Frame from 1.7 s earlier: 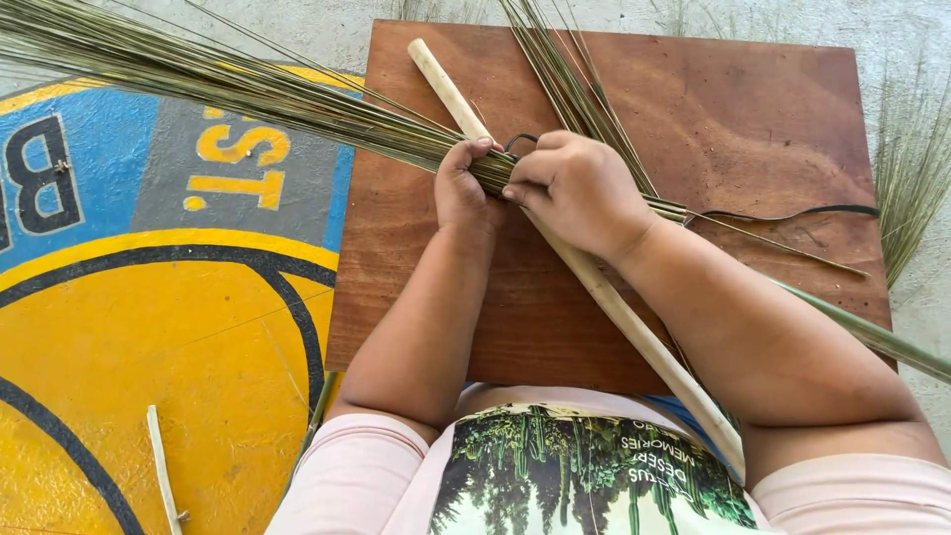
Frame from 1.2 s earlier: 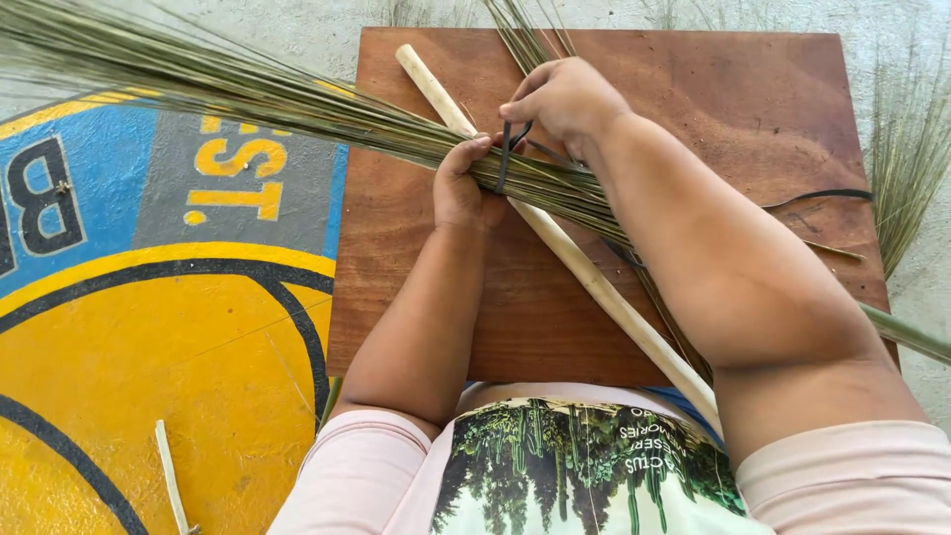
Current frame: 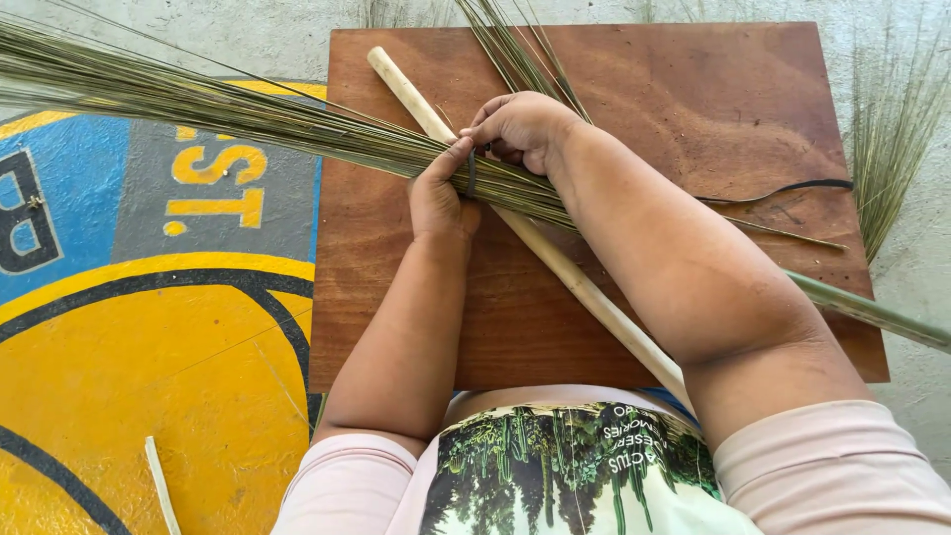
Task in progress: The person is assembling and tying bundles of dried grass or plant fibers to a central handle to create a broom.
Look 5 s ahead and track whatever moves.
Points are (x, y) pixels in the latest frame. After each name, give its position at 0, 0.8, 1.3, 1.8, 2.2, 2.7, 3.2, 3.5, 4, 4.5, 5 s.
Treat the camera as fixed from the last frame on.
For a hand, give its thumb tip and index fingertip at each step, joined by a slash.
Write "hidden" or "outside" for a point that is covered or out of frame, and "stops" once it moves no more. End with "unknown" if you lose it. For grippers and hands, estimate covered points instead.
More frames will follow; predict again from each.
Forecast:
grass broom with green bamboo handle: (493, 178) (495, 180) (502, 167) (505, 169) (501, 173) (496, 176) (472, 159) (502, 176) (498, 176) (499, 181) (498, 171)
long black rubber strip: (471, 171) (487, 162) (505, 152) (511, 152) (505, 144) (492, 152) (485, 262) (488, 254) (492, 251) (492, 254) (474, 183)

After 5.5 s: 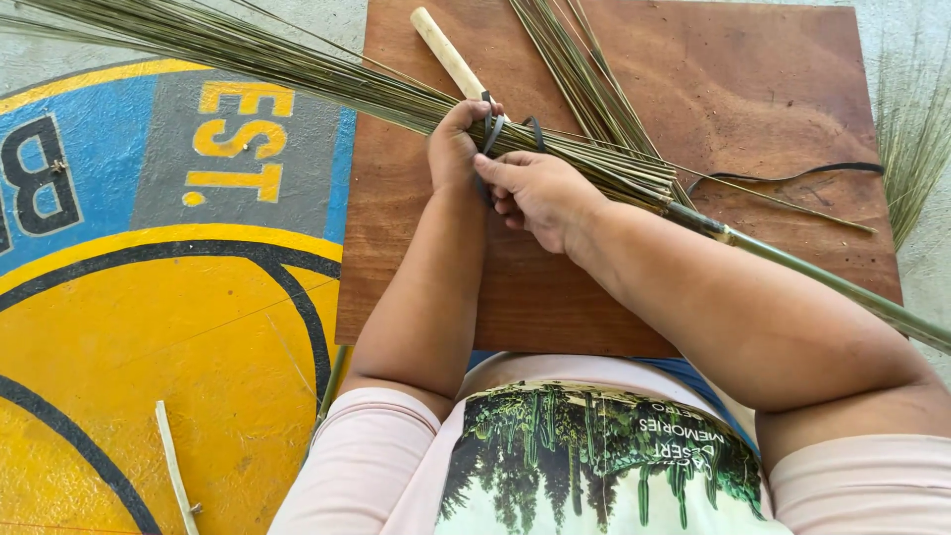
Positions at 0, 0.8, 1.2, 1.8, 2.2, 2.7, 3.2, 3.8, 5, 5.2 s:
grass broom with green bamboo handle: (517, 141) (515, 161) (514, 160) (509, 164) (489, 154) (504, 163) (500, 158) (511, 157) (529, 168) (530, 169)
long black rubber strip: (493, 137) (549, 190) (575, 164) (557, 209) (475, 150) (551, 40) (476, 190) (426, 289) (446, 301) (453, 297)
left hand: (479, 106)/(485, 104) (478, 122)/(478, 118) (470, 118)/(474, 111) (463, 119)/(466, 117) (462, 123)/(464, 118) (467, 118)/(474, 119) (464, 117)/(464, 113) (468, 114)/(470, 112) (483, 124)/(484, 119) (481, 124)/(485, 121)
right hand: (483, 156)/(493, 177) (566, 90)/(544, 105) (597, 39)/(612, 33) (612, 89)/(639, 78) (505, 213)/(502, 177) outside/(595, 16) unknown

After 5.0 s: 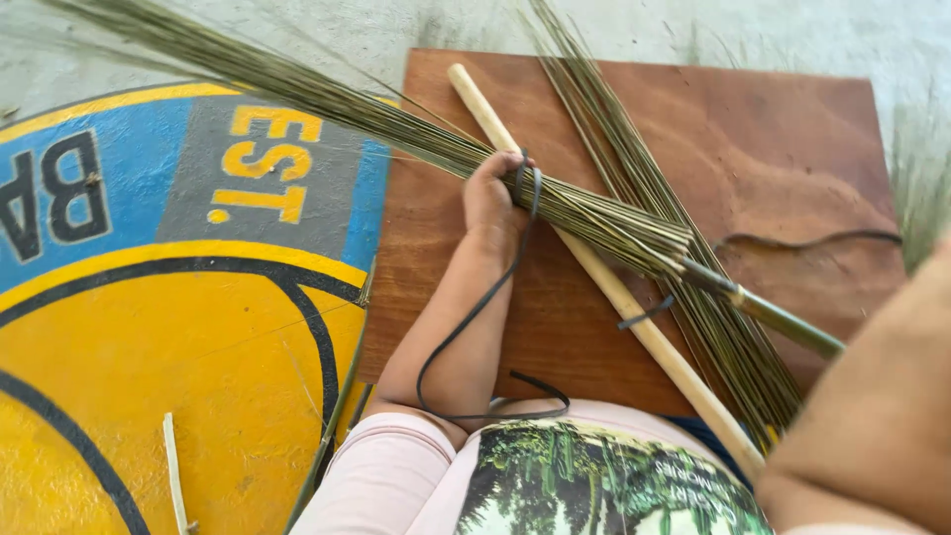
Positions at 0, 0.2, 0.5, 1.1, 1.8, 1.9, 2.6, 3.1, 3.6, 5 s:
grass broom with green bamboo handle: (553, 201) (554, 202) (576, 199) (561, 209) (548, 203) (551, 208) (546, 196) (534, 202) (536, 205) (547, 201)
long black rubber strip: (464, 324) (470, 320) (485, 307) (470, 321) (460, 325) (463, 327) (459, 324) (505, 302) (567, 256) (527, 323)
left hand: (512, 156)/(513, 151) (510, 156)/(514, 153) (531, 149)/(531, 149) (518, 159)/(521, 156) (509, 162)/(512, 157) (509, 162)/(512, 157) (505, 162)/(508, 160) (504, 162)/(508, 161) (503, 161)/(507, 161) (498, 152)/(501, 153)

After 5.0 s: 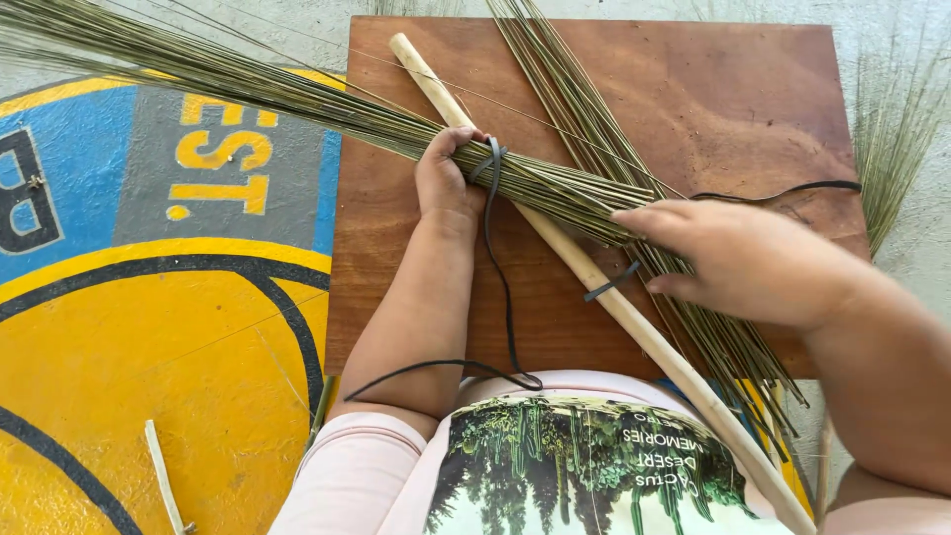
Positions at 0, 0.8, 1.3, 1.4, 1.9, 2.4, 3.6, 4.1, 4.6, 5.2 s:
grass broom with green bamboo handle: (520, 178) (418, 209) (330, 225) (329, 225) (327, 262) (352, 263) (230, 210) (232, 134) (510, 128) (520, 137)
long black rubber strip: (507, 305) (480, 389) (416, 399) (414, 400) (409, 426) (400, 435) (292, 445) (349, 383) (483, 233) (486, 212)
thick loose bundle of grass stalks: hidden outside outside outside (756, 231) (753, 226) (750, 238) stops
left hand: (465, 129)/(469, 130) (330, 133)/(329, 124) (230, 165)/(224, 170) (229, 170)/(222, 174) (221, 222)/(219, 212) (254, 211)/(250, 197) (64, 99)/(87, 106) (67, 109)/(97, 112) (434, 85)/(436, 86) (441, 93)/(443, 95)

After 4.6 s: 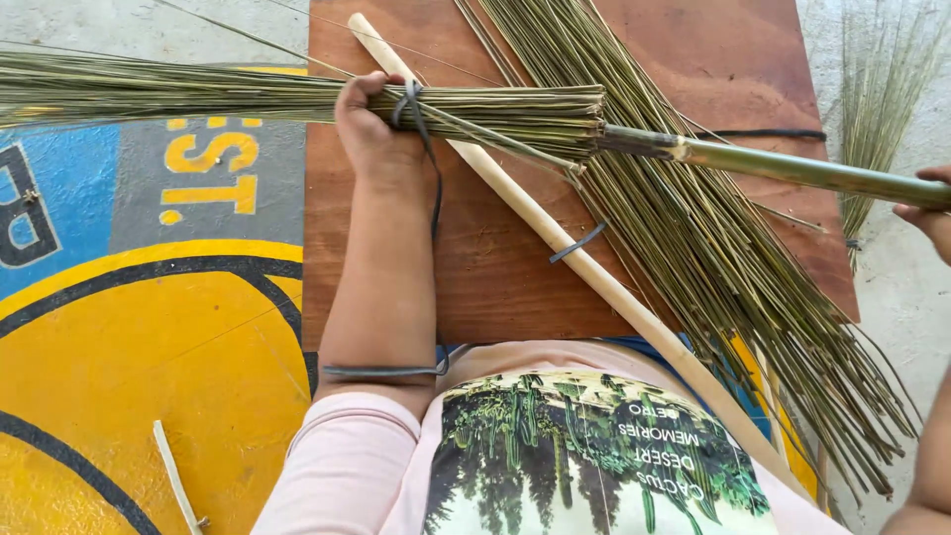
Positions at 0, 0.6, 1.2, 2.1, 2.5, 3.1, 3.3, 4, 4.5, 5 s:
grass broom with green bamboo handle: (461, 114) (463, 123) (433, 132) (435, 137) (448, 143) (450, 147) (446, 146) (452, 132) (444, 136) (428, 127)
long black rubber strip: (437, 223) (437, 202) (443, 183) (445, 206) (448, 206) (434, 188) (443, 234) (492, 253) (471, 239) (447, 276)
left hand: (370, 76)/(373, 77) (377, 83)/(380, 85) (386, 106)/(395, 102) (391, 108)/(392, 109) (392, 108)/(394, 109) (387, 108)/(397, 110) (385, 107)/(396, 107) (392, 102)/(377, 97) (391, 107)/(370, 101) (385, 106)/(383, 104)
right hand: (896, 205)/(923, 186) (519, 269)/(502, 237) (426, 132)/(434, 100) (433, 121)/(414, 103) (426, 114)/(416, 85) (409, 88)/(403, 81) (397, 111)/(400, 109) (413, 83)/(430, 77) (417, 87)/(423, 81) (388, 217)/(384, 168)

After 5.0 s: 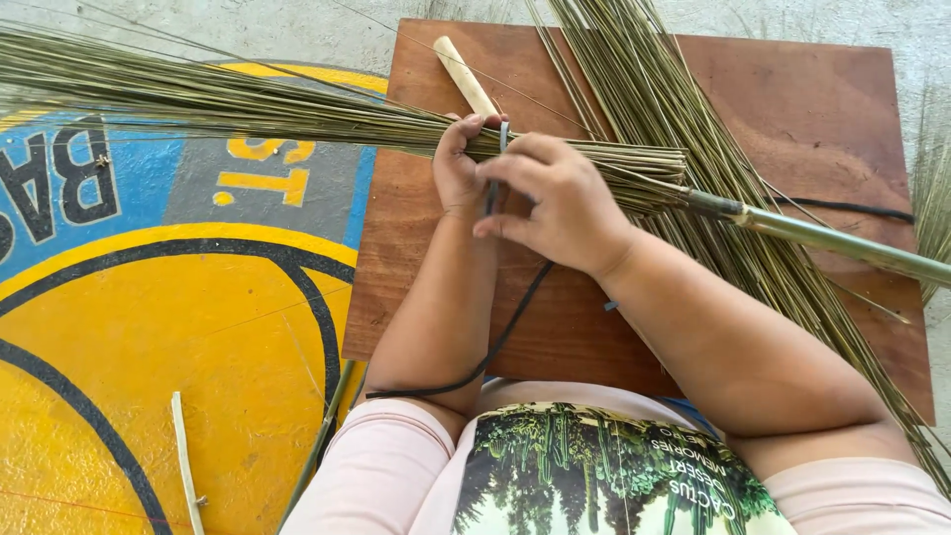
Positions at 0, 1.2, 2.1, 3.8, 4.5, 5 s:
grass broom with green bamboo handle: (513, 146) (530, 160) (532, 165) (550, 164) (535, 166) (532, 163)
long black rubber strip: (532, 290) (552, 268) (563, 258) hidden (539, 171) (544, 168)
left hand: (476, 122)/(473, 119) (487, 124)/(470, 117) (501, 130)/(493, 124) (521, 135)/(516, 128) (502, 132)/(498, 128) (488, 117)/(496, 122)
right hand: (482, 227)/(488, 180) (498, 98)/(507, 103) (509, 116)/(507, 115) unknown

